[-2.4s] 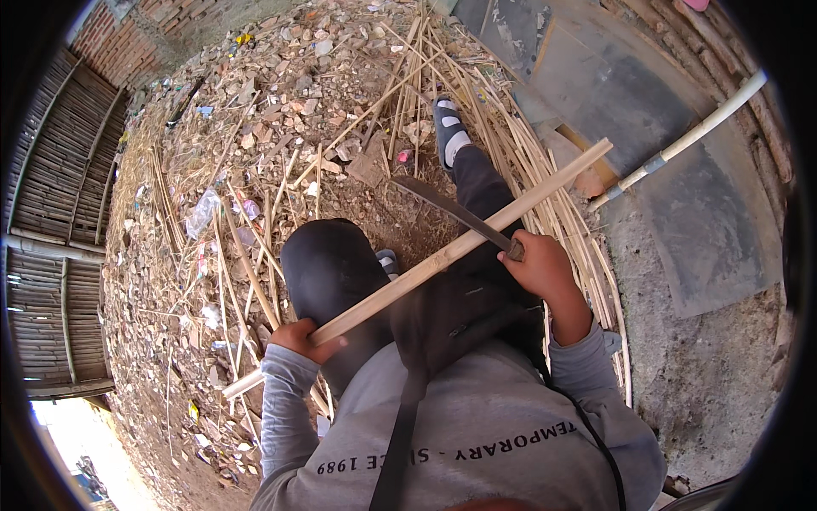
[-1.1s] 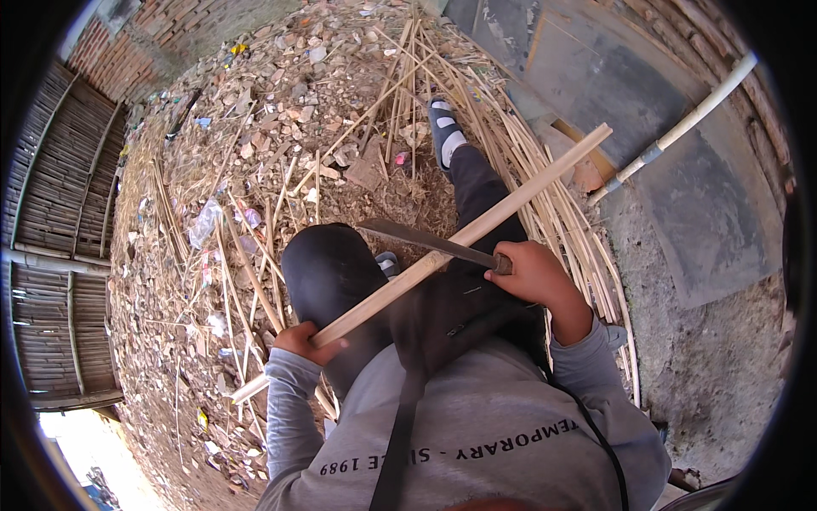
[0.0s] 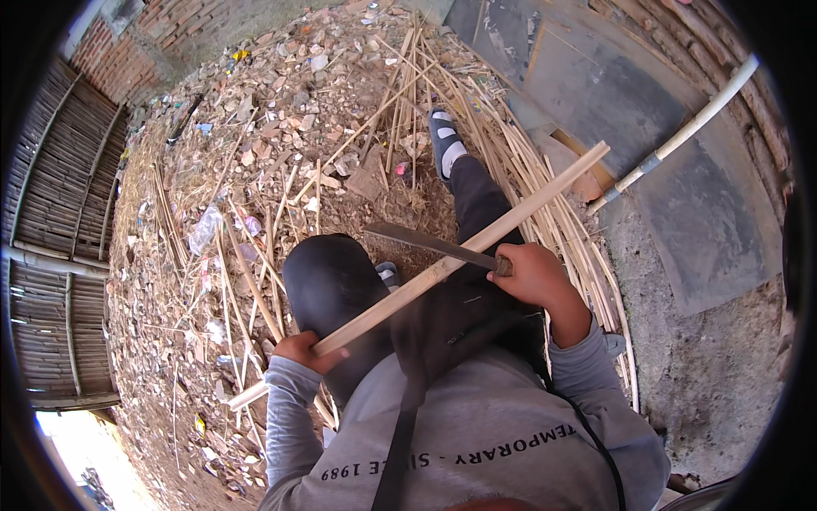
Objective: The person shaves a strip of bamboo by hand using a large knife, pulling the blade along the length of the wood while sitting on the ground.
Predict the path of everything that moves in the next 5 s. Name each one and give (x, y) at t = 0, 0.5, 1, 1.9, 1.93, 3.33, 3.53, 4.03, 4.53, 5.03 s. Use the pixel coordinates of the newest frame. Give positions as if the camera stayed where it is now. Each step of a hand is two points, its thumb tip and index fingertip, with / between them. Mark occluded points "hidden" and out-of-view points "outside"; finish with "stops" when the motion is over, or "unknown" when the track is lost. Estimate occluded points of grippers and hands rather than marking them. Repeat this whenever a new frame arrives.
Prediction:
large dark knife: (443, 247) (451, 233) (454, 229) (446, 236) (447, 230) (465, 223) (446, 255) (447, 252) (443, 251) (441, 256)
right hand: (491, 279)/(507, 271) (497, 273)/(513, 264) (499, 267)/(514, 260) (493, 273)/(506, 263) (495, 270)/(508, 260) (503, 267)/(517, 261) (496, 280)/(510, 270) (496, 279)/(511, 272) (493, 279)/(509, 272) (489, 282)/(504, 274)

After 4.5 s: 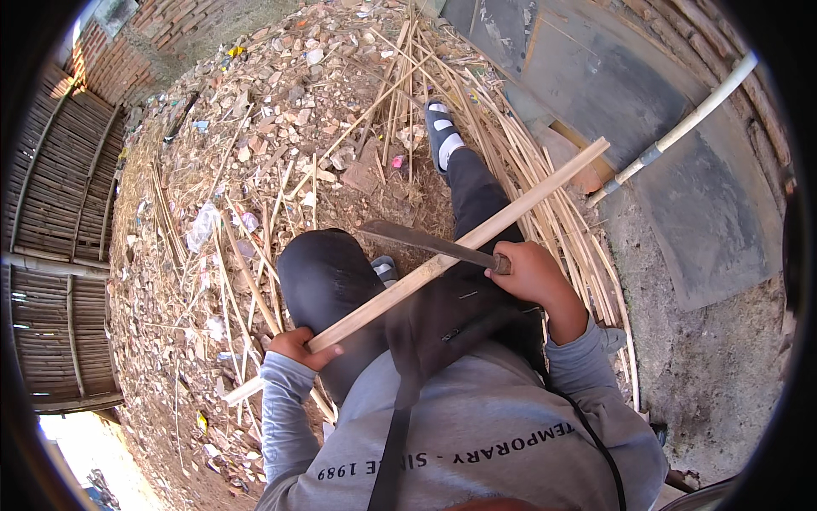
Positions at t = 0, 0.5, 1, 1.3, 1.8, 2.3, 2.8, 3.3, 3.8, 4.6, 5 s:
large dark knife: (438, 245) (436, 250) (447, 227) (484, 188) (477, 194) (461, 214) (445, 231) (441, 238) (441, 237) (467, 184) (482, 185)
right hand: (489, 273)/(505, 266) (485, 276)/(500, 268) (493, 264)/(508, 258) (512, 242)/(525, 236) (510, 243)/(522, 237) (507, 253)/(516, 244) (498, 260)/(511, 251) (491, 271)/(505, 259) (494, 264)/(509, 254) (502, 239)/(510, 228) (508, 240)/(523, 237)

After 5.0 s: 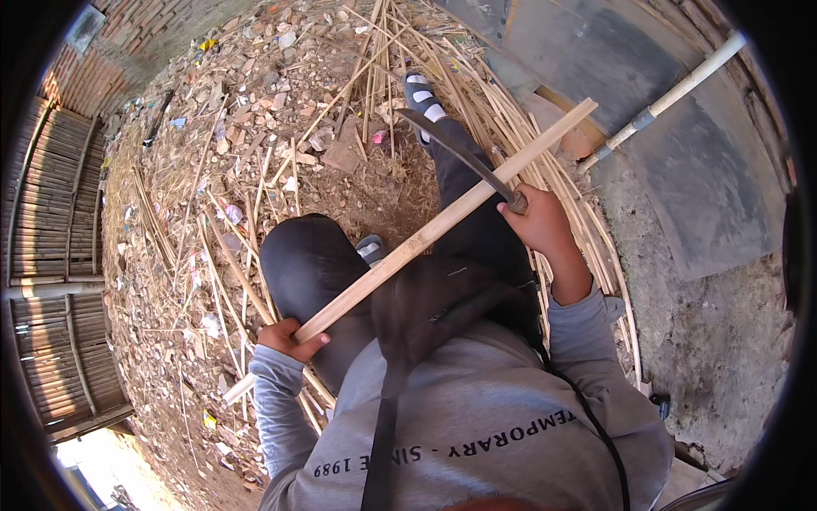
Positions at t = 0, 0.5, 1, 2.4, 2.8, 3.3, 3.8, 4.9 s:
large dark knife: (466, 156) (469, 156) (447, 178) (440, 186) (446, 182) stops
right hand: (498, 212)/(513, 208) (500, 211)/(516, 207) (493, 218)/(508, 213) (484, 224)/(500, 220) (487, 225)/(503, 221) (485, 227)/(501, 222) stops

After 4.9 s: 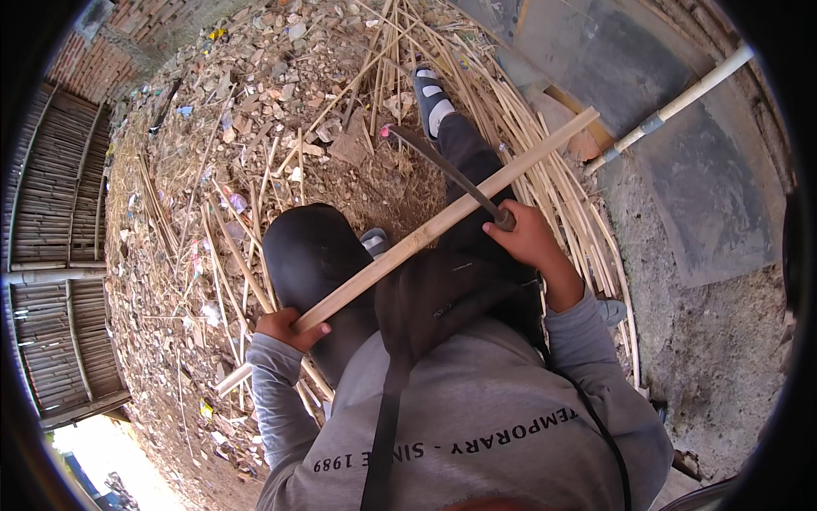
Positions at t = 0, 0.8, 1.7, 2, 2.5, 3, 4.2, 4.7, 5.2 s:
large dark knife: (454, 175) (453, 175) (451, 214) (447, 207) (456, 193) (454, 179) (455, 200) (446, 206) (430, 219)
right hand: (487, 228)/(503, 222) (486, 229)/(500, 222) (508, 236)/(521, 229) (503, 239)/(519, 229) (504, 229)/(518, 221) (495, 231)/(510, 224) (496, 239)/(513, 234) (489, 244)/(505, 238) (478, 250)/(493, 243)

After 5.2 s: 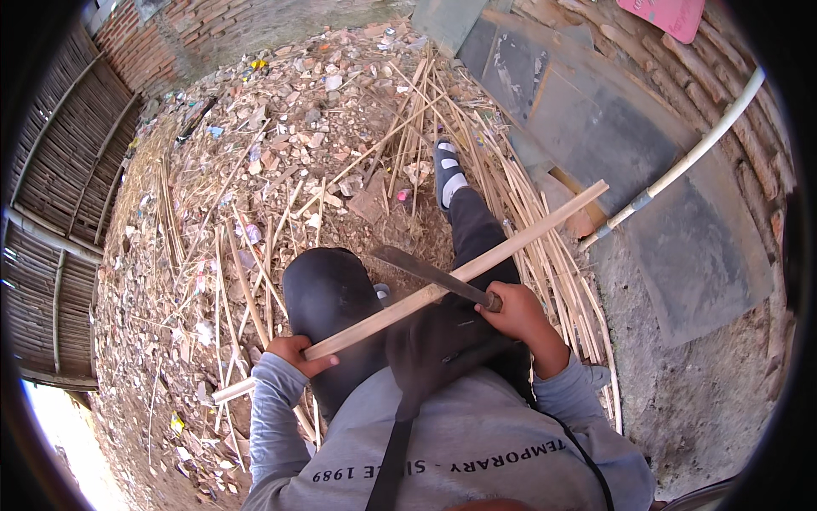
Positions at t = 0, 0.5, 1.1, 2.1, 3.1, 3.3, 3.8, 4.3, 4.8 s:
large dark knife: (439, 277) (437, 278) (438, 276) (439, 275) (458, 252) (457, 250) (471, 239) (457, 252) (451, 268)
right hand: (478, 308)/(492, 303) (477, 307)/(490, 301) (476, 308)/(488, 302) (474, 308)/(488, 301) (495, 286)/(510, 282) (493, 288)/(506, 283) (501, 282)/(514, 278) (493, 291)/(505, 286) (493, 299)/(505, 292)

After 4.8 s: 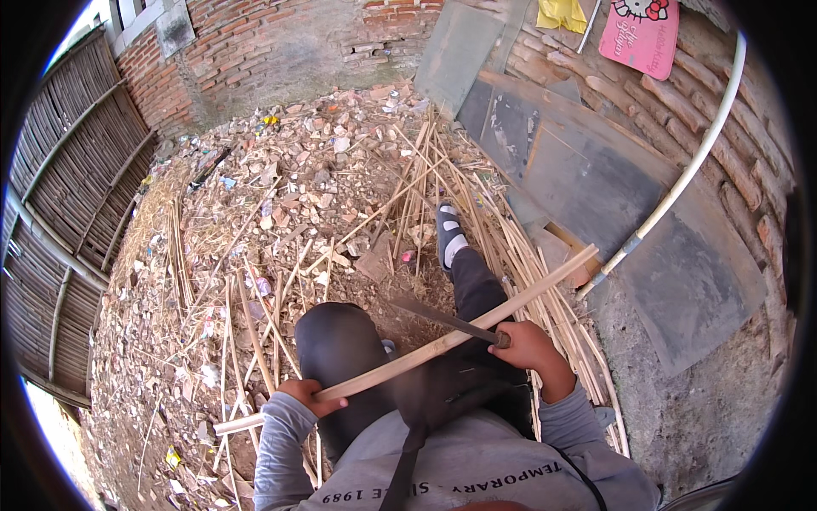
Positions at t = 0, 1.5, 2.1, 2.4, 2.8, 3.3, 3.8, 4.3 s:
large dark knife: (453, 322) (460, 305) stops

